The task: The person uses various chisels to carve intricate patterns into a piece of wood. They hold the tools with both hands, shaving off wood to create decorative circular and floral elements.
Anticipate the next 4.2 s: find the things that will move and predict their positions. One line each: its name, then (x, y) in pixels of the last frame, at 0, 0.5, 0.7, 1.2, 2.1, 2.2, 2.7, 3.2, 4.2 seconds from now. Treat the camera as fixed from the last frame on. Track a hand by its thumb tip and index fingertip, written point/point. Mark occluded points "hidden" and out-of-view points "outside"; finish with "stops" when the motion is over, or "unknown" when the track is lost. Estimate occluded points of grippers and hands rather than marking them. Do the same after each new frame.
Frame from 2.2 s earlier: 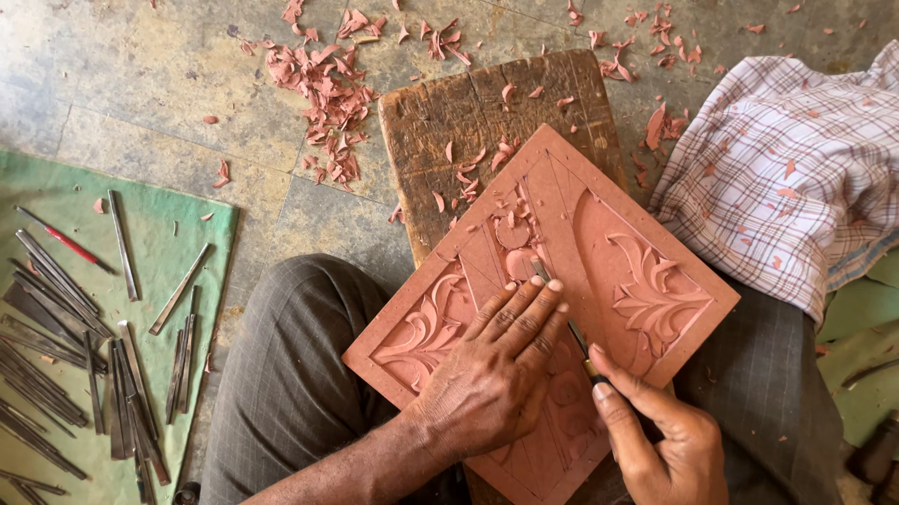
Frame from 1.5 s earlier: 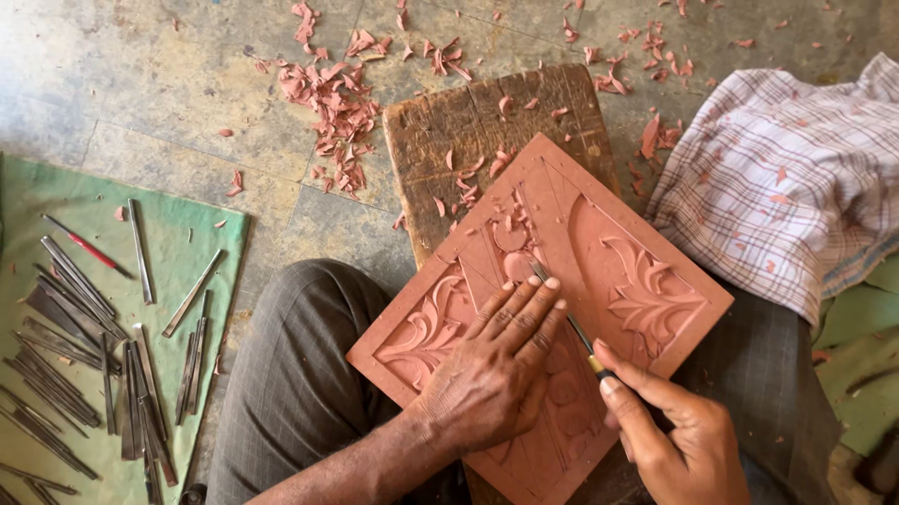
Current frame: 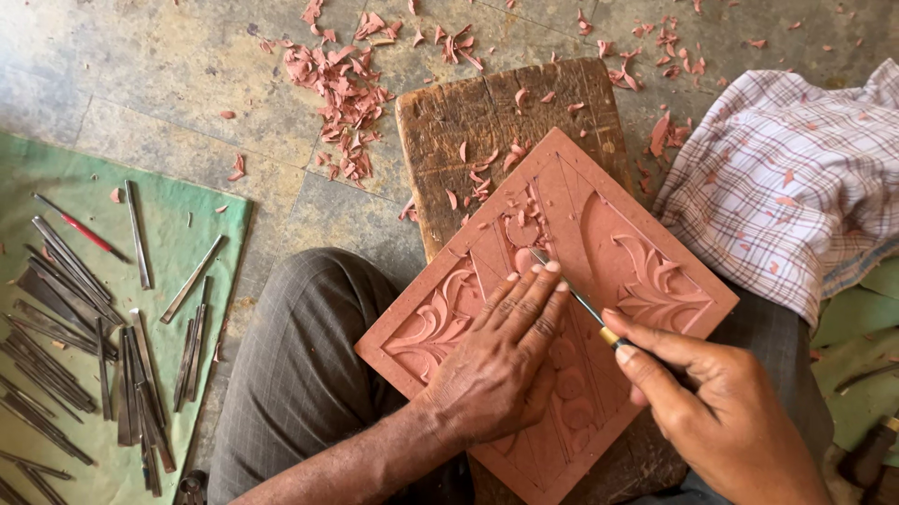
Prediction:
black-handled chisel with brass ferrule: (601, 327) (617, 371) (580, 356) (577, 354) (575, 347) stops
left hand: (549, 368)/(559, 290) (553, 323)/(487, 236) (563, 386)/(568, 309) (560, 382)/(563, 307) (560, 377)/(559, 297) (558, 375)/(551, 292) (543, 371)/(563, 295) (538, 381)/(559, 295) (530, 387)/(554, 293)
right hand: (627, 366)/(615, 324) (627, 416)/(635, 376) (593, 403)/(593, 364) (590, 398)/(589, 360) (587, 384)/(584, 345) (583, 379)/(583, 343) (586, 384)/(583, 350) stops

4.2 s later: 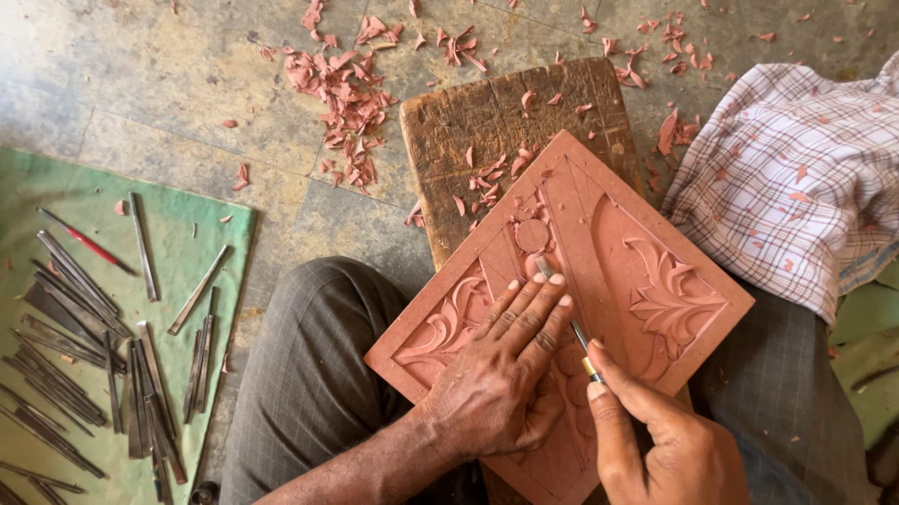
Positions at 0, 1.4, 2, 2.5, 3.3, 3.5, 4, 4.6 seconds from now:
black-handled chisel with brass ferrule: (586, 348) (619, 354) (618, 343) (621, 341) (683, 316) (621, 359) (599, 353) (601, 347)
left hand: (540, 392)/(565, 296) (578, 371)/(580, 302) (577, 370)/(579, 292) (577, 375)/(577, 292) (565, 361)/(577, 304) (560, 375)/(581, 310) stops
right hand: (595, 388)/(589, 353) (648, 396)/(636, 355) (640, 384)/(624, 342) (655, 381)/(642, 346) (703, 381)/(696, 326) (642, 403)/(640, 358) (621, 403)/(611, 365) (621, 390)/(612, 348)

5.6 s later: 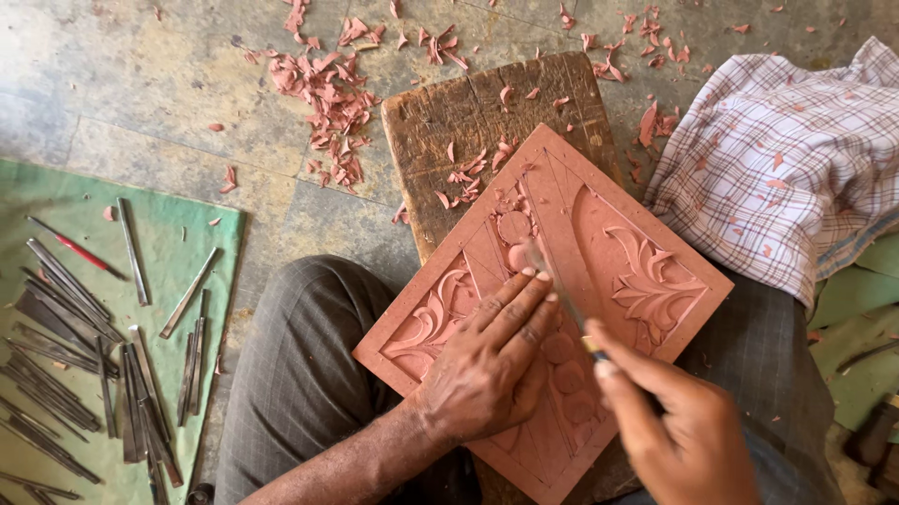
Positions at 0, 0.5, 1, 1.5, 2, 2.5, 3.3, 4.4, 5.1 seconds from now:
black-handled chisel with brass ferrule: (583, 331) (561, 361) (547, 352) (548, 346) (553, 347) (553, 345) (560, 343) (549, 342) (550, 353)
left hand: (537, 356)/(553, 293) (543, 341)/(542, 290) (540, 311)/(400, 202) (542, 301)/(392, 200) (546, 300)/(393, 200) (549, 297)/(388, 198) (547, 297)/(387, 202) (540, 296)/(389, 199) (538, 305)/(390, 200)
right hand: (611, 377)/(607, 330) (574, 408)/(577, 366) (553, 394)/(556, 358) (552, 390)/(556, 353) (558, 392)/(559, 358) (559, 392)/(562, 352) (573, 383)/(570, 345) (554, 384)/(559, 349) (556, 402)/(558, 363)

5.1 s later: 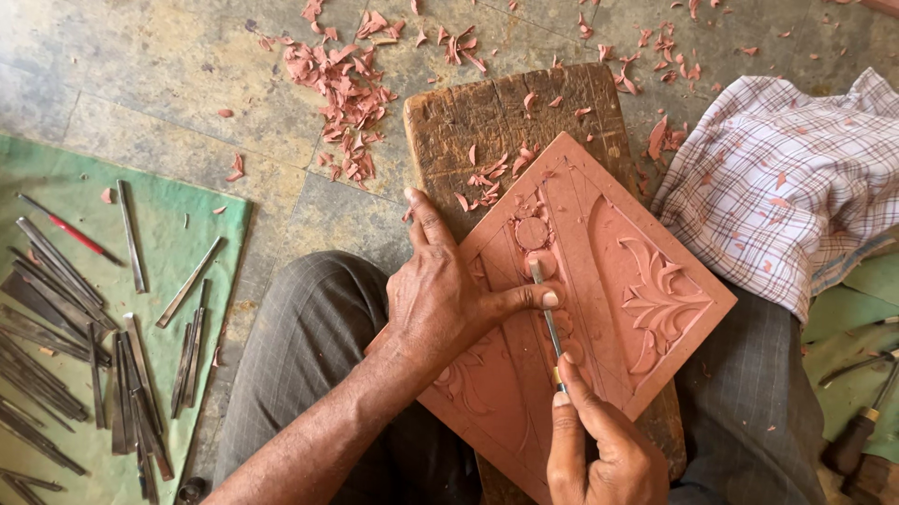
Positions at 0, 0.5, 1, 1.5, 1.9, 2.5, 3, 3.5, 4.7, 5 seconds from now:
black-handled chisel with brass ferrule: (558, 353) (556, 353) (555, 351) (545, 360) (544, 359) (542, 350) (662, 380) (637, 368) (559, 355) (557, 349)
reddish carved wooden panel: (551, 323) (548, 325) (544, 327) (537, 325) (533, 327) (531, 325) (567, 303) (569, 295) (560, 310) (557, 311)
left hand: (553, 307)/(403, 195) (550, 307)/(402, 194) (546, 307)/(400, 196) (541, 310)/(398, 192) (537, 311)/(398, 198) (537, 295)/(393, 193) (484, 356)/(407, 243) (485, 360)/(417, 253) (556, 303)/(410, 199) (556, 298)/(411, 206)
right hand: (563, 401)/(565, 363) (559, 399)/(563, 362) (557, 400)/(561, 362) (543, 415)/(551, 370) (540, 409)/(550, 364) (540, 398)/(549, 360) (650, 437)/(671, 396) (638, 423)/(651, 379) (564, 400)/(575, 363) (558, 397)/(568, 359)

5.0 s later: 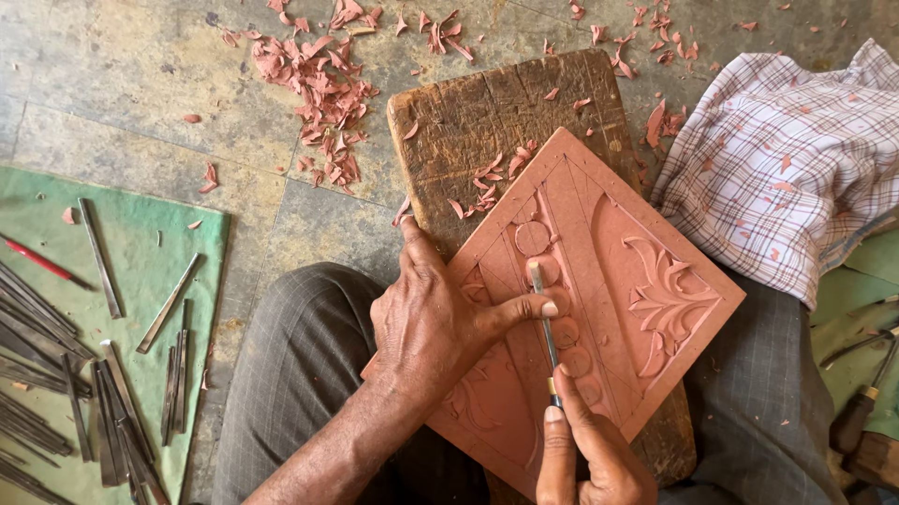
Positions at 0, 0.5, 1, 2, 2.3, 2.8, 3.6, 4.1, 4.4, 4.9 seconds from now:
black-handled chisel with brass ferrule: (553, 363) (556, 354) (576, 362) (592, 355) (590, 350) (676, 347) (576, 338) (571, 330) (574, 304) (579, 335)
left hand: (552, 317)/(395, 223) (548, 308)/(393, 222) (560, 311)/(387, 206) (560, 300)/(386, 203) (558, 300)/(385, 204) (549, 285)/(419, 179) (542, 295)/(382, 202) (544, 284)/(387, 199) (550, 279)/(388, 190) (548, 296)/(386, 193)
right hand: (556, 413)/(566, 373) (557, 404)/(564, 361) (586, 411)/(590, 371) (610, 397)/(603, 360) (606, 395)/(602, 356) (681, 410)/(694, 355) (588, 373)/(590, 332) (584, 364)/(589, 323) (585, 350)/(591, 313) (592, 367)/(595, 331)

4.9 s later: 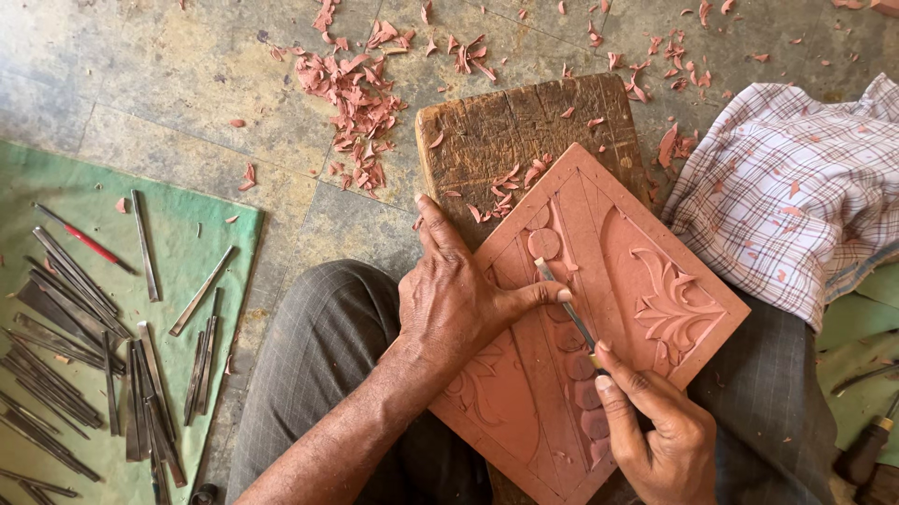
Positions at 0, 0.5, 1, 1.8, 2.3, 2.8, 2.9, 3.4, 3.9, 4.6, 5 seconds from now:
black-handled chisel with brass ferrule: (591, 345) (579, 320) (590, 346) (599, 323) (586, 345) (586, 317) (591, 324) (581, 344) (570, 327) (579, 351) (577, 347)
left hand: (563, 304)/(414, 201) (557, 278)/(413, 200) (563, 304)/(414, 203) (526, 244)/(413, 203) (563, 303)/(415, 200) (559, 290)/(414, 202) (562, 300)/(415, 200) (562, 304)/(414, 200) (557, 286)/(416, 199) (562, 299)/(409, 199) (559, 294)/(412, 201)
right hand: (603, 377)/(607, 341) (594, 361)/(600, 325) (603, 381)/(605, 345) (608, 364)/(615, 327) (596, 379)/(602, 339) (591, 356)/(598, 320) (597, 367)/(607, 329) (587, 378)/(594, 345) (574, 368)/(582, 332) (588, 389)/(594, 352) (585, 382)/(592, 348)

